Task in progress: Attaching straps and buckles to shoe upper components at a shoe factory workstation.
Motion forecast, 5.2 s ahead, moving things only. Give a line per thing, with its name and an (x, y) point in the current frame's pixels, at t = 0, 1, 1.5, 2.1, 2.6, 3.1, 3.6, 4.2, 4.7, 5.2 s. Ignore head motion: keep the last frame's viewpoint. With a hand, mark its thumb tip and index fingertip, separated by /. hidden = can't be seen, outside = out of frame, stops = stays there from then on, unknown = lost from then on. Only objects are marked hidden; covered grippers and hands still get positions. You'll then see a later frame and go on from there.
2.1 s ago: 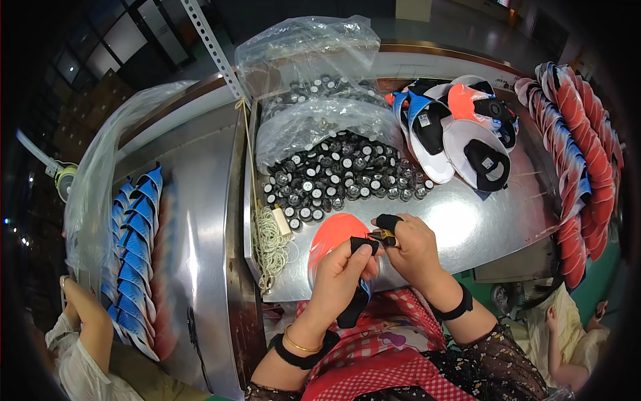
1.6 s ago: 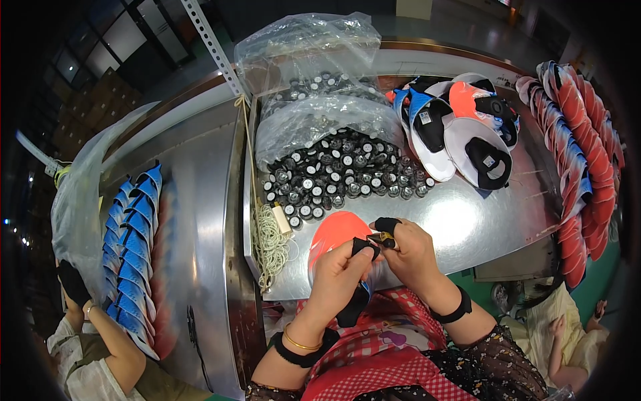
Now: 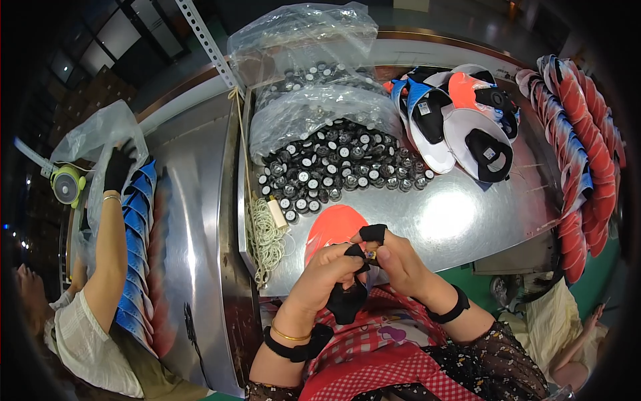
coral and blue shoe upper: (337, 241) (335, 238) (348, 243) (342, 245) (358, 247) (348, 242) (358, 245) (360, 253) (359, 256) (365, 256)
small yellow and black snips: (372, 255) (372, 259) (400, 242) (374, 253) (423, 237) (424, 217) (409, 229) (389, 245) (389, 249) (399, 260)
round black dial buckle: hidden hidden (360, 256) (372, 213) hidden hidden hidden hidden hidden hidden
left hand: (357, 258)/(371, 254) (358, 247)/(364, 240) (366, 265)/(358, 254) (370, 218)/(378, 220) (359, 219)/(360, 218) (380, 277)/(364, 249) (357, 280)/(360, 265) (354, 277)/(348, 272) (364, 281)/(354, 274) (365, 273)/(354, 260)
right hand: (379, 245)/(362, 239) (354, 274)/(349, 266) (378, 254)/(373, 251) (359, 264)/(355, 256) (401, 244)/(402, 207) (413, 223)/(413, 202) (399, 232)/(398, 219) (375, 250)/(374, 243) (378, 268)/(378, 255) (388, 265)/(384, 250)

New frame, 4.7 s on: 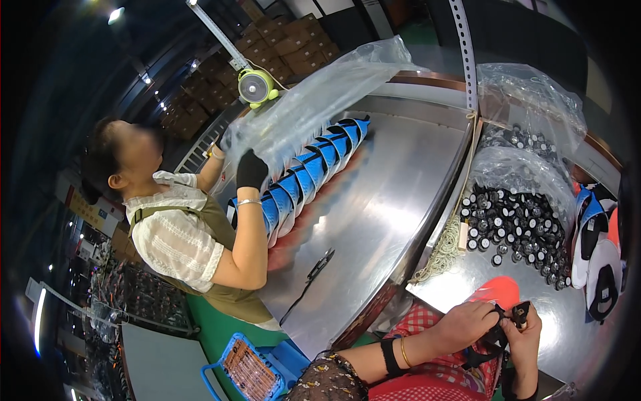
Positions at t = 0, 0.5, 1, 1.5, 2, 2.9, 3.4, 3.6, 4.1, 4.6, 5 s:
coral and blue shoe upper: (494, 309) (500, 311) (498, 250) (398, 196) (387, 214) stops
coral and blue shoe upper: (604, 280) (604, 280) (604, 280) (604, 280) (602, 273) (523, 336) (504, 317) (505, 306) (503, 306) (504, 309) (515, 300)
small yellow and black snips: (519, 317) (521, 329) (554, 305) (541, 321) (609, 280) (576, 316) (550, 336) (491, 337) (502, 331) (522, 319) (524, 316)
left hand: (488, 329)/(489, 319) (497, 323)/(500, 307) (505, 296)/(510, 273) (403, 207)/(390, 194) (478, 298)/(482, 282) (506, 310)/(506, 297) (490, 297)/(485, 280) (491, 289)/(484, 279) (472, 242)/(472, 237) (473, 246)/(473, 242) (480, 257)/(484, 255)
right hand: (502, 326)/(509, 317) (511, 328)/(518, 314) (543, 302)/(544, 287) (529, 314)/(530, 309) (607, 279)/(611, 282) (512, 340)/(518, 318) (542, 332)/(547, 326) (496, 347)/(493, 332) (499, 341)/(504, 332) (507, 320)/(510, 317) (510, 309)/(513, 308)

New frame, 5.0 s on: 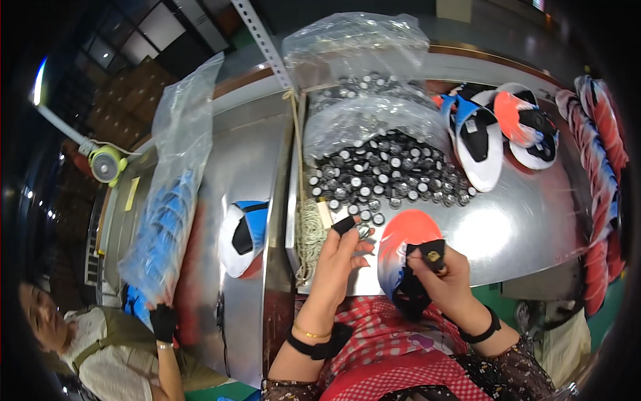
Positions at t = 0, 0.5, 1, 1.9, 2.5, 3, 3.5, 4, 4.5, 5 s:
coral and blue shoe upper: (410, 256) (416, 255) (412, 253) (407, 257) (417, 254) (411, 250) (404, 259) (415, 256) (400, 270) (406, 263)
small yellow and black snips: (436, 261) (425, 270) (420, 268) (449, 251) (502, 235) (463, 256) (443, 261) (433, 277) (439, 270) (453, 254)
round black dial buckle: (363, 231) (380, 245) (392, 248) hidden hidden hidden (382, 251) (399, 255) (412, 249) (406, 248)
left hand: (352, 231)/(358, 224) (376, 248)/(375, 231) (389, 252)/(388, 236) (426, 257)/(415, 241) (417, 245)/(399, 235) (420, 252)/(411, 243) (379, 252)/(378, 228) (397, 257)/(393, 231) (408, 252)/(407, 229) (413, 253)/(409, 231)
right hand: (414, 263)/(417, 260) (407, 270)/(415, 259) (404, 266)/(418, 262) (432, 253)/(440, 250) (490, 235)/(490, 233) (450, 256)/(452, 253) (420, 259)/(428, 255) (417, 265)/(426, 261) (424, 258)/(430, 261) (434, 259)/(441, 257)

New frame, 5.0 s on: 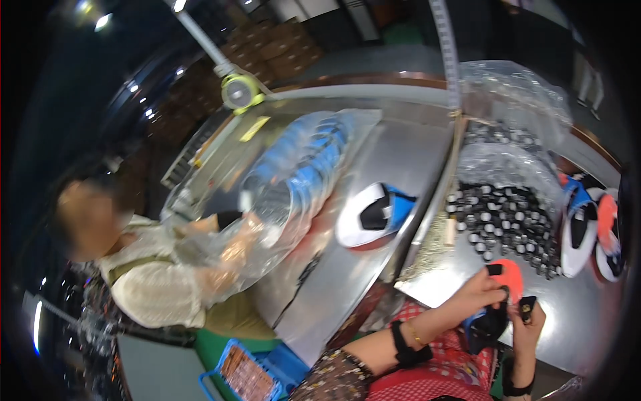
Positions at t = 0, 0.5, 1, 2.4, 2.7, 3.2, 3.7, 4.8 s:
coral and blue shoe upper: (495, 301) (500, 298) (498, 299) (492, 286) (495, 287) (491, 292) stops
small yellow and black snips: (526, 313) (516, 320) (512, 323) (534, 311) (537, 311) (543, 304) (528, 305) (513, 305)
round black dial buckle: (500, 288) (496, 285) (499, 306) hidden hidden hidden hidden hidden
left hand: (504, 295)/(506, 276) (495, 288)/(494, 268) (493, 308)/(492, 292) (521, 298)/(517, 296) (517, 294)/(520, 290) (519, 296)/(518, 294) (509, 287)/(509, 289) (501, 299)/(502, 298)
right hand: (511, 309)/(517, 310) (499, 317)/(506, 314) (501, 322)/(506, 318) (531, 304)/(535, 301) (523, 304)/(524, 304) (529, 297)/(530, 298) (514, 302)/(521, 295) (514, 311)/(523, 305)

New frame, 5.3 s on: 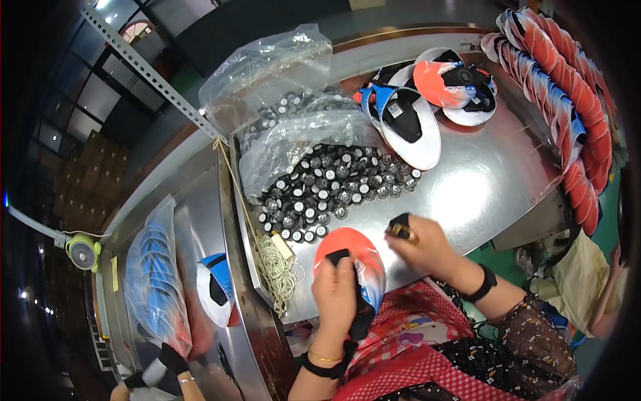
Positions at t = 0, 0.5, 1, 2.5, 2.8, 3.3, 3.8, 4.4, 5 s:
coral and blue shoe upper: (351, 269) (358, 266) (359, 264) (353, 274) (351, 276) (350, 275) (351, 278) (350, 284) (351, 285)
small yellow and black snips: (402, 233) (401, 236) (402, 246) (398, 232) (381, 242) (390, 245) (388, 261) (385, 277) (384, 283)
left hand: (345, 260)/(348, 258) (365, 254)/(363, 253) (367, 260)/(369, 255) (354, 252)/(368, 248) (362, 255)/(385, 258) (366, 261)/(382, 276) (371, 273)/(383, 293) (378, 284)/(383, 303) (383, 290)/(386, 306)
right hand: (388, 242)/(395, 234) (387, 239)/(393, 230) (379, 259)/(379, 255) (399, 234)/(395, 224) (382, 242)/(377, 232) (384, 253)/(385, 238) (386, 265)/(382, 268) (389, 266)/(395, 273) (387, 271)/(399, 278)

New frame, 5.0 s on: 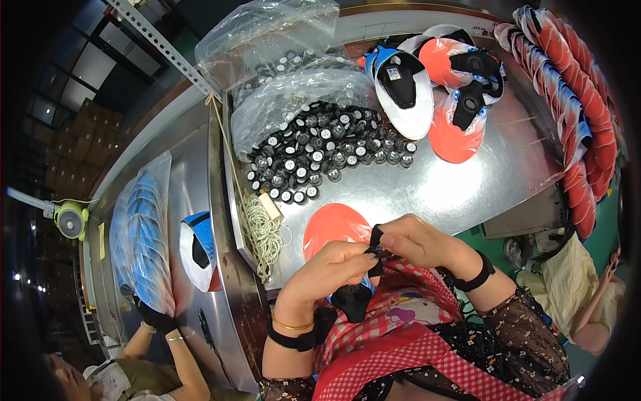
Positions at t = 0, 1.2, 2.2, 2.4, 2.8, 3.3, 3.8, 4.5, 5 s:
coral and blue shoe upper: (340, 251) (349, 241) (352, 249) (353, 249) (353, 250) (352, 249) (345, 250) (364, 232) (351, 234)
small yellow and black snips: (377, 252) (381, 220) (392, 234) (387, 238) (383, 242) (382, 241) (379, 245) (400, 246) (373, 240)
round black dial buckle: hidden hidden hidden hidden hidden hidden hidden (349, 207) (361, 192)
left hand: (375, 259)/(376, 277) (363, 275)/(361, 258) (359, 239)/(366, 240) (363, 247)/(368, 250) (369, 254)/(373, 256) (369, 254)/(371, 255) (362, 236)/(366, 223) (352, 211)/(353, 207) (363, 198)/(367, 195)
right hand: (381, 239)/(392, 248) (363, 239)/(364, 239) (395, 216)/(377, 231) (394, 220)/(372, 227) (393, 225)/(375, 229) (389, 228)/(375, 229) (359, 265)/(357, 261) (380, 261)/(386, 259) (359, 260)/(355, 252)

